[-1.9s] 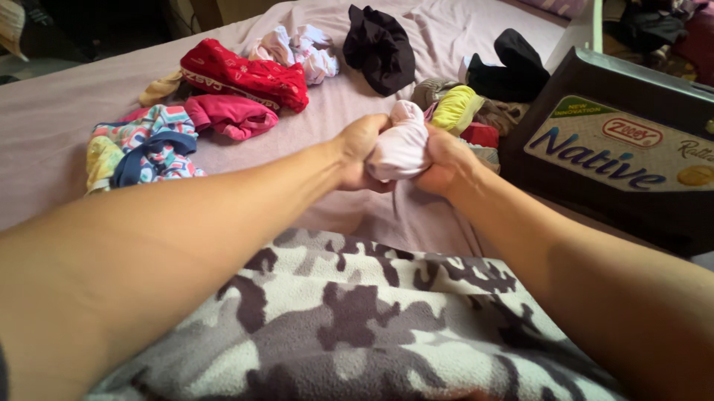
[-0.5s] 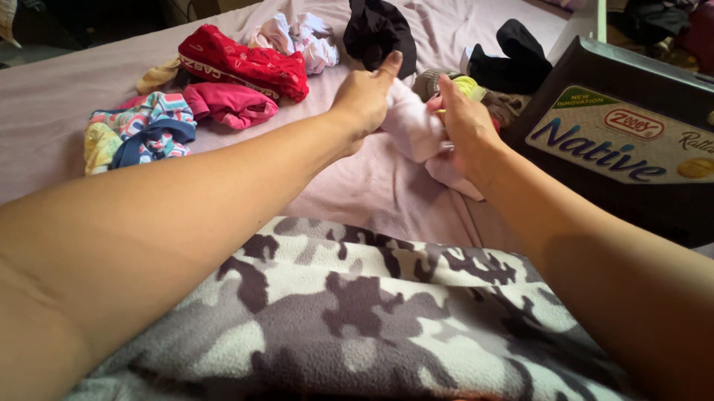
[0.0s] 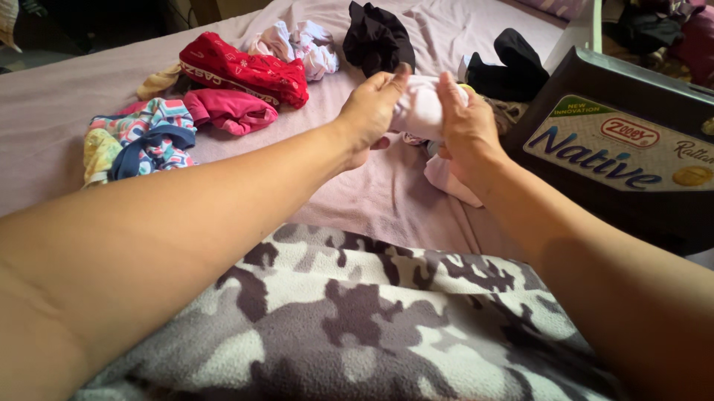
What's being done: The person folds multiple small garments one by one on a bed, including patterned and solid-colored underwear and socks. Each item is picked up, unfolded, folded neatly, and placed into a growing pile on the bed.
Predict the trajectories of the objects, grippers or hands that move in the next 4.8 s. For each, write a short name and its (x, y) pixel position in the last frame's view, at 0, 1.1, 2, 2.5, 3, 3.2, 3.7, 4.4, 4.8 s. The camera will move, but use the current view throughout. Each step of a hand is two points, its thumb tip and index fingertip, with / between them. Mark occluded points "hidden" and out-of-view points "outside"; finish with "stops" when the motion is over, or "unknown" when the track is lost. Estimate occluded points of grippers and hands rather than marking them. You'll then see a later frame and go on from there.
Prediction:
pale pink rolled underwear: (422, 107) (417, 102) (398, 126) (405, 173) (480, 103) (474, 120) (489, 123) (466, 140) (466, 140)
left hand: (410, 71)/(411, 86) (421, 70)/(418, 95) (396, 76)/(387, 107) (390, 145)/(394, 140) (394, 144)/(385, 131) (388, 144)/(382, 134) (387, 152)/(384, 139) (156, 123)/(139, 117) (144, 136)/(130, 136)
right hand: (445, 76)/(436, 96) (453, 70)/(443, 102) (402, 100)/(407, 120) (407, 178)/(411, 174) (476, 116)/(494, 109) (465, 141)/(485, 124) (441, 149)/(464, 109) (264, 153)/(254, 87) (202, 185)/(178, 120)

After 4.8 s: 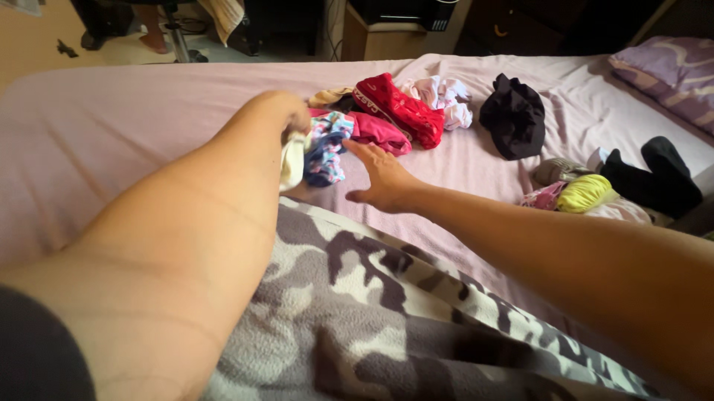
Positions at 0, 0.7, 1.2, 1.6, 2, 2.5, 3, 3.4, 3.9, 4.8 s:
pale yellow floral underwear: (293, 159) (365, 113) (433, 72) (517, 130) (543, 198) (491, 215) (491, 215) (491, 174) (470, 206) (466, 203)
blue and pink patterned underwear: (328, 148) (391, 194) (381, 200) stops
left hand: (306, 140)/(293, 137) (390, 35)/(401, 54) (447, 30)/(444, 40) (549, 69)/(543, 59) (506, 112)/(499, 103) (400, 162)/(402, 149) (396, 155)/(390, 144) (404, 88)/(404, 86) (357, 197)/(362, 190) (401, 211)/(426, 184)
right hand: (347, 197)/(348, 137) (379, 120)/(380, 74) (371, 179)/(361, 161) (535, 150)/(511, 132) (628, 126)/(589, 143) (588, 193)/(602, 199) (604, 218)/(616, 211) (619, 162)/(626, 162) (575, 269)/(575, 270) (500, 250)/(504, 208)

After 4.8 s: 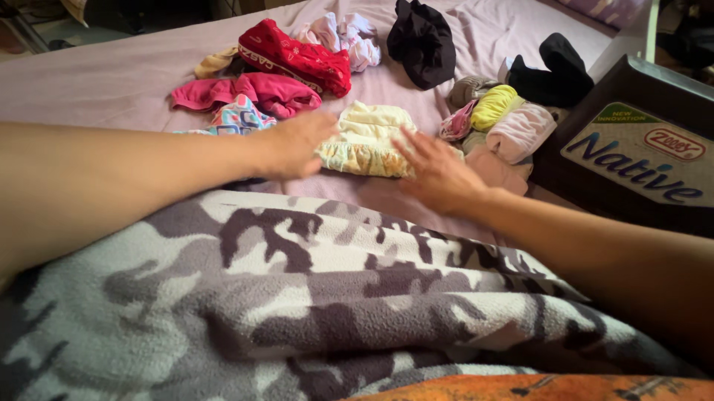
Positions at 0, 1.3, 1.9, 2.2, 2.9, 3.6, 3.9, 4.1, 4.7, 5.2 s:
pale yellow floral underwear: (368, 143) (374, 144) (373, 147) (372, 147) (365, 147) (364, 149) (360, 154) (364, 127) (364, 153) (364, 160)
blue and pink patterned underwear: (236, 120) (236, 120) (236, 120) (236, 120) (237, 168) (192, 118) stops
left hand: (312, 166)/(330, 133) (294, 177)/(327, 156) (305, 167)/(320, 150) (312, 164)/(316, 145) (270, 172)/(276, 119) (295, 177)/(298, 158) (280, 134)/(286, 135) (253, 83)/(268, 92) (319, 145)/(319, 152) (302, 165)/(293, 163)
right hand: (407, 180)/(404, 139) (431, 195)/(409, 167) (431, 195)/(409, 169) (432, 193)/(412, 166) (426, 190)/(407, 162) (426, 173)/(419, 161) (434, 151)/(432, 154) (466, 119)/(459, 130) (397, 154)/(402, 161) (417, 164)/(423, 150)

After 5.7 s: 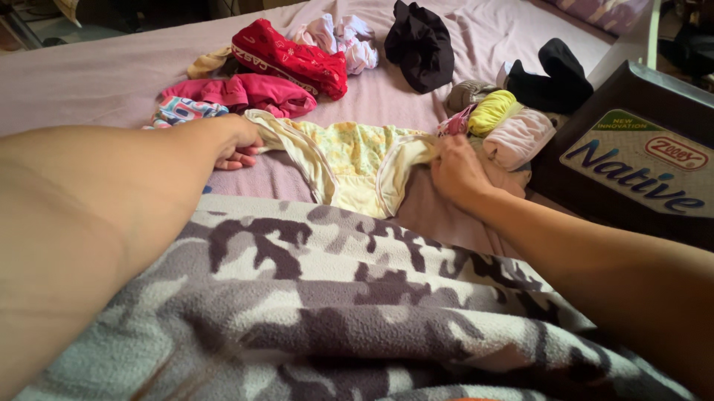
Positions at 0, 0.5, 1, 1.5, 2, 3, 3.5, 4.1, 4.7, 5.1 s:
pale yellow floral underwear: (355, 164) (364, 164) (362, 160) (360, 162) (361, 167) (346, 162) (344, 171) (362, 176) (384, 169) (385, 178)
left hand: (261, 141)/(257, 148) (333, 131)/(318, 109) (359, 227)/(358, 232) (364, 192)/(360, 169) (362, 187)/(368, 146) (276, 119)/(267, 133) (314, 110)/(314, 116) (352, 151)/(370, 147) (353, 158)/(376, 143) (365, 171)/(391, 144)
right hand: (438, 160)/(440, 146) (423, 158)/(446, 127) (448, 147)/(452, 139) (446, 147)/(446, 143) (442, 150)/(450, 141) (406, 111)/(406, 107) (357, 160)/(344, 151) (382, 144)/(396, 146) (415, 135)/(415, 127) (411, 143)/(407, 124)

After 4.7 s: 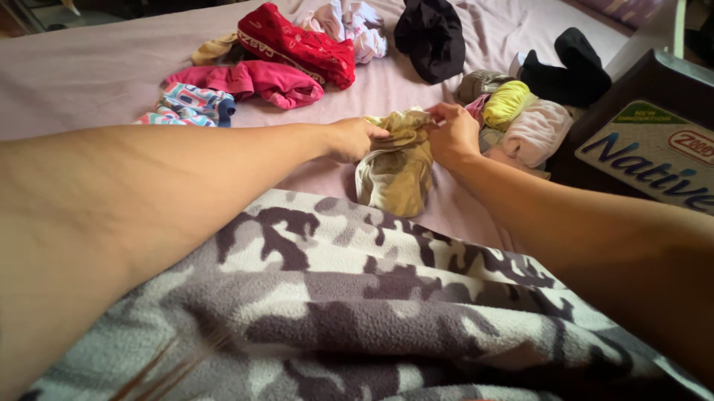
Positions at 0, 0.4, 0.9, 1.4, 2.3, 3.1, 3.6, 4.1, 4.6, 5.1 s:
pale yellow floral underwear: (395, 163) (396, 172) (392, 177) (395, 164) (401, 165) (402, 158) (395, 155) (397, 147) stops
left hand: (363, 151)/(387, 136) (376, 165)/(402, 138) (372, 167)/(402, 131) (381, 152)/(395, 143) (381, 157)/(388, 145) (384, 153)/(388, 144) (382, 157)/(386, 149) (382, 152)/(385, 154) (393, 149)/(389, 151) (386, 148)/(398, 147)
right hand: (428, 129)/(428, 120) (424, 137)/(420, 117) (420, 177)/(400, 143) (421, 220)/(404, 195) (400, 218)/(399, 199) (407, 209)/(401, 186) (399, 174)/(394, 171) (396, 193)/(398, 170) (393, 184)/(398, 163) (393, 177)/(398, 163)

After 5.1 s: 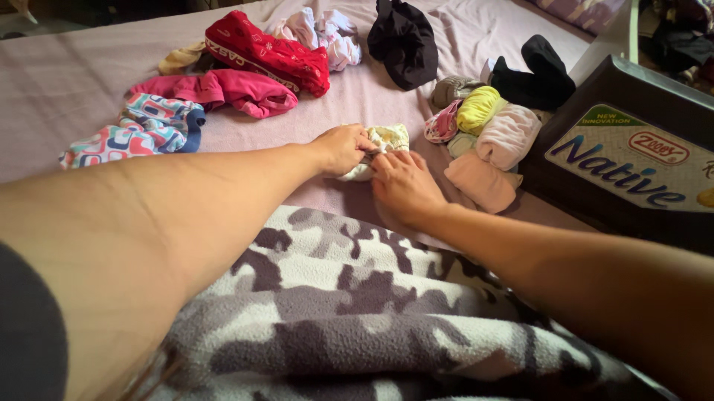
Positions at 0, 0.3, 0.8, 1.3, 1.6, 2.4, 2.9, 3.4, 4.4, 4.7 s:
pale yellow floral underwear: (377, 150) (377, 149) (381, 151) (382, 155) (378, 150) (384, 157) (385, 164) (414, 149) (399, 93) (410, 102)
left hand: (363, 154)/(375, 153) (369, 145)/(371, 157) (364, 156)/(370, 154) (367, 159)/(372, 156) (380, 169)/(371, 163) (385, 147)/(375, 138) (385, 173)/(361, 168) (409, 140)/(415, 153) (408, 70)/(392, 96) (402, 62)/(408, 86)
right hand: (370, 182)/(374, 169) (361, 183)/(373, 169) (371, 180)/(385, 174) (392, 173)/(386, 169) (389, 154)/(394, 152) (395, 164)/(392, 151) (398, 162)/(416, 165) (432, 145)/(423, 150) (420, 113)/(434, 124) (442, 110)/(436, 121)

